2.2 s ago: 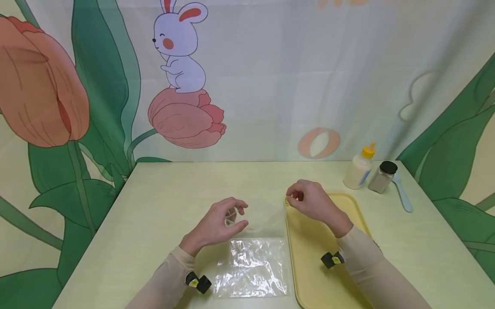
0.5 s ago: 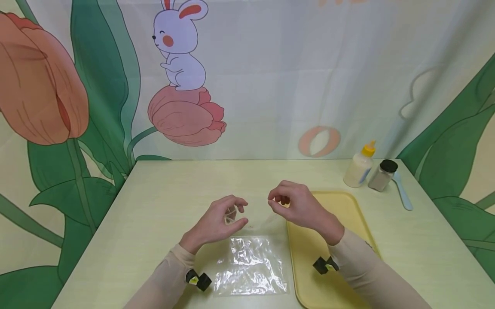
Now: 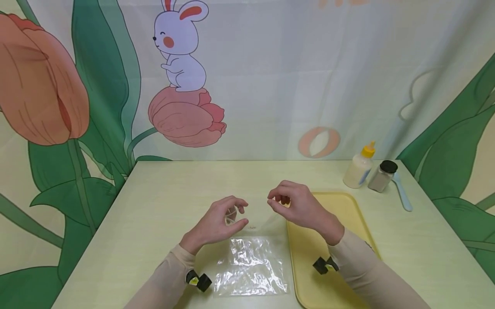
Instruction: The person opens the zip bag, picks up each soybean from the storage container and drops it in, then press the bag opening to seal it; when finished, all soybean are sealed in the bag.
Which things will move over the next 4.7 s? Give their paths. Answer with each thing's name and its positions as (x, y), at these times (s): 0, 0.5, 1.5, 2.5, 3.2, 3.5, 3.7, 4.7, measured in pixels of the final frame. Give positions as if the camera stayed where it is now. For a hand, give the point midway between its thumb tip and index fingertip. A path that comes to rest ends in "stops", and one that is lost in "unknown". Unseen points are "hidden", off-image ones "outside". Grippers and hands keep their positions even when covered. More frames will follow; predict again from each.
right hand: (268, 199) (271, 195) (277, 191) (284, 192) (286, 194) (287, 195) (287, 196) (288, 199)

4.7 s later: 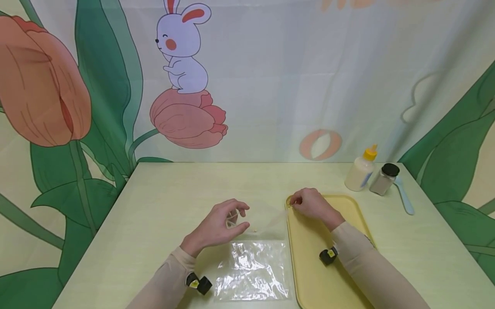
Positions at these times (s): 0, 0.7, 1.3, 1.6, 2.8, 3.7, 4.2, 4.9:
soybean: hidden hidden (292, 203) (290, 201) (287, 198) (277, 202) (272, 205) hidden
right hand: (289, 201) (290, 203) (289, 200) (288, 199) (285, 195) (276, 200) (271, 202) (275, 198)

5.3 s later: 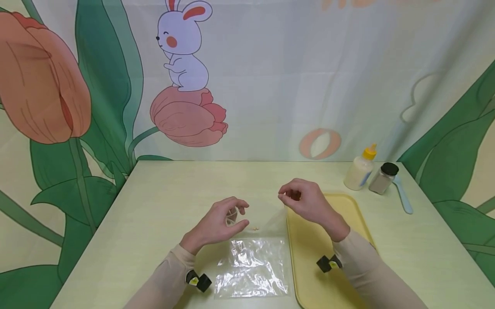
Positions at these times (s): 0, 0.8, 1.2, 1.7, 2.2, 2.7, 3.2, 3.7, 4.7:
right hand: (278, 193) (283, 192) (284, 195) (285, 198) (286, 200) (287, 200) (287, 203) (287, 202) (286, 198)

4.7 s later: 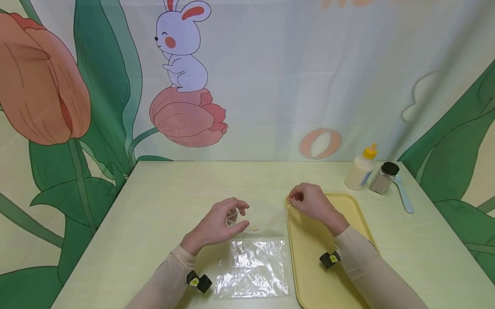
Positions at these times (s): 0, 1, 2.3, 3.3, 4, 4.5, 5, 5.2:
soybean: (289, 198) (283, 199) (273, 205) hidden hidden hidden hidden hidden
right hand: (286, 197) (281, 196) (272, 203) (278, 196) (283, 194) stops

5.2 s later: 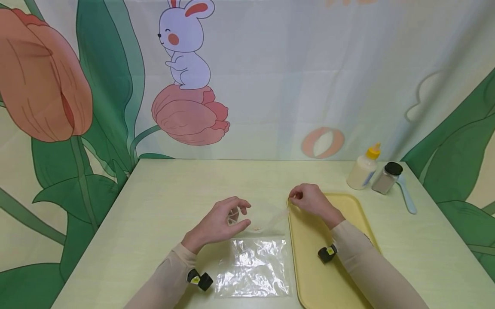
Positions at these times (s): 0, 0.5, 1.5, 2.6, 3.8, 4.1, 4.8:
soybean: hidden hidden (291, 203) (290, 198) (283, 197) (280, 199) (275, 205)
right hand: (287, 196) (287, 199) (288, 200) (287, 196) (281, 196) (279, 198) (274, 202)

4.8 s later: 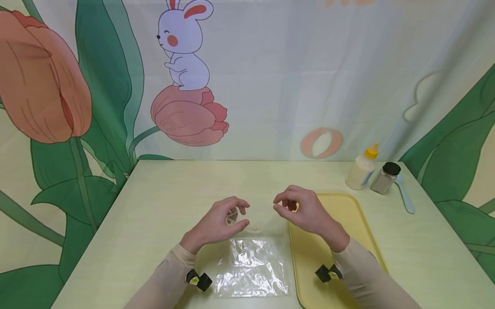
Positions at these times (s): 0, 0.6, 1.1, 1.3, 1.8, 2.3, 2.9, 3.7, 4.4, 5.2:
right hand: (273, 203) (275, 200) (281, 194) (283, 192) (286, 189) (287, 188) (289, 189) (292, 194) stops

